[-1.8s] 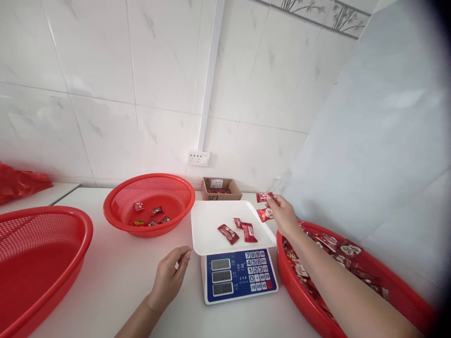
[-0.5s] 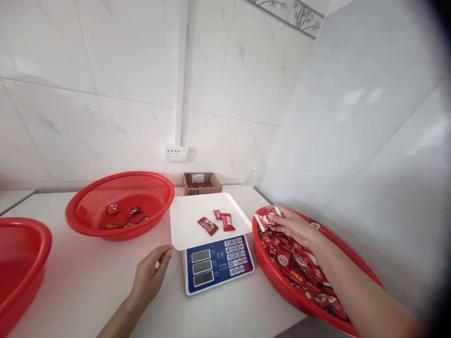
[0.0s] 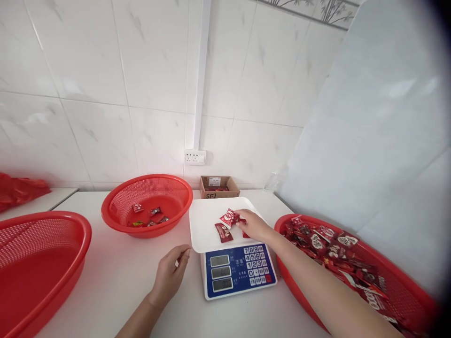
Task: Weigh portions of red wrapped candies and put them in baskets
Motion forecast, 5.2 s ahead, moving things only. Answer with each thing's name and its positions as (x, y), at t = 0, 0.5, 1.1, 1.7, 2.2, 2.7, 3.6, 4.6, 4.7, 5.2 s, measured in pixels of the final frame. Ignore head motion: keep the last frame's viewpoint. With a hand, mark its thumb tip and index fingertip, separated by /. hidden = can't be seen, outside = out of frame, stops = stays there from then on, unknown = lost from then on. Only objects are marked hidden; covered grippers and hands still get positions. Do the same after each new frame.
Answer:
dark red wrapped candy: (224, 233) (224, 233) (227, 245) (231, 232) stops
bright red candy packet: hidden hidden hidden hidden hidden hidden hidden hidden (312, 262) (300, 252)
right hand: (238, 223)/(232, 211) (234, 228)/(233, 212) (222, 233)/(223, 214) (230, 233)/(222, 216) (253, 220)/(249, 213) (346, 274)/(331, 258) (321, 262)/(311, 247) (331, 267)/(315, 256) (320, 269)/(301, 255) (302, 258)/(301, 253)

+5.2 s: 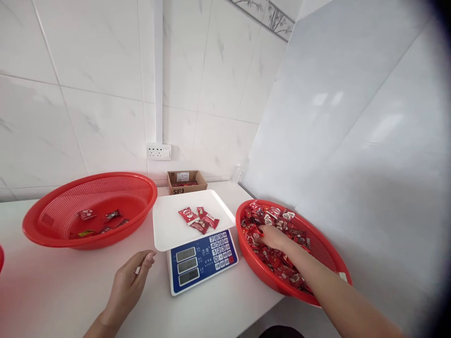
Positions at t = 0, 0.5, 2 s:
bright red candy packet: (256, 232) (240, 203) (199, 213)
right hand: (258, 237)/(257, 233) (234, 208)/(234, 212) (205, 205)/(204, 202)

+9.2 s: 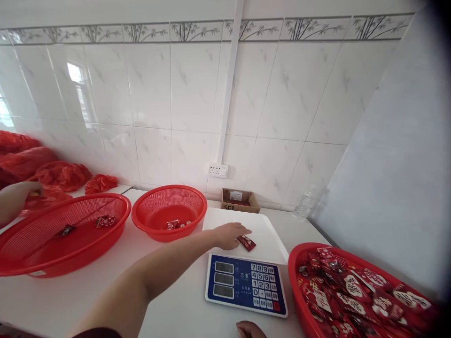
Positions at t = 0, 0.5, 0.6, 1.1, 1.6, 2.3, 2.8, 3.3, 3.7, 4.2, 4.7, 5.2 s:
dark red wrapped candy: (246, 242) (204, 208) hidden hidden hidden hidden hidden hidden hidden hidden hidden hidden
orange-red wrapped candy: hidden hidden hidden hidden hidden hidden (258, 232) (234, 228) stops
red candy packet with gold lettering: hidden hidden hidden hidden hidden hidden (260, 238) (227, 236) stops
left hand: (239, 243)/(251, 235) (201, 212)/(208, 202) (195, 218)/(197, 205) (195, 241)/(197, 232) (195, 251)/(195, 244) (197, 252)/(198, 247) (198, 253)/(202, 251) (197, 252)/(201, 251) (197, 253)/(201, 251) (199, 255)/(200, 250) stops

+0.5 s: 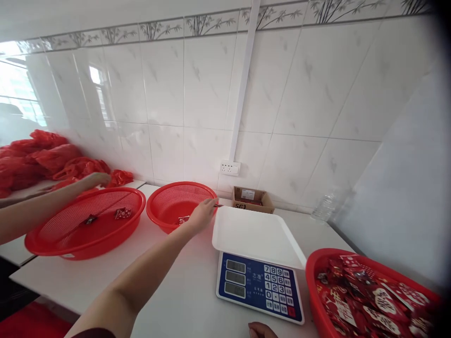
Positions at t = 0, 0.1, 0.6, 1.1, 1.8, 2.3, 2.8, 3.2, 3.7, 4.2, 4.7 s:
orange-red wrapped candy: hidden hidden hidden hidden hidden (274, 233) (247, 227) stops
red candy packet with gold lettering: hidden hidden hidden hidden hidden (276, 240) (240, 234) stops
left hand: (213, 209)/(220, 199) (207, 215)/(209, 202) (208, 238)/(209, 229) (208, 247)/(207, 240) (209, 248)/(210, 243) (210, 249)/(214, 248) (209, 248)/(214, 248) (210, 249)/(213, 248) (211, 251)/(212, 246) stops

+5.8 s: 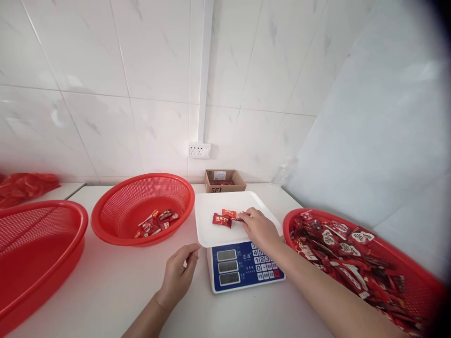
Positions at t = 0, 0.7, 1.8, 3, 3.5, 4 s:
red candy with white print: hidden hidden hidden (383, 266) (378, 256) (363, 252)
right hand: (243, 221)/(237, 219) (221, 237)/(219, 219) (383, 291)/(377, 292) (382, 276)/(371, 256) (380, 262)/(370, 241) (360, 254)/(350, 240)

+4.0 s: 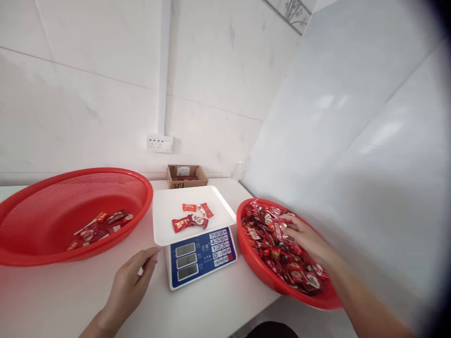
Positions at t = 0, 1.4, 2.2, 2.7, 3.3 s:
red candy with white print: (284, 226) (193, 213) stops
right hand: (282, 228)/(277, 219) (263, 252)/(257, 234) (274, 229)/(281, 238) unknown

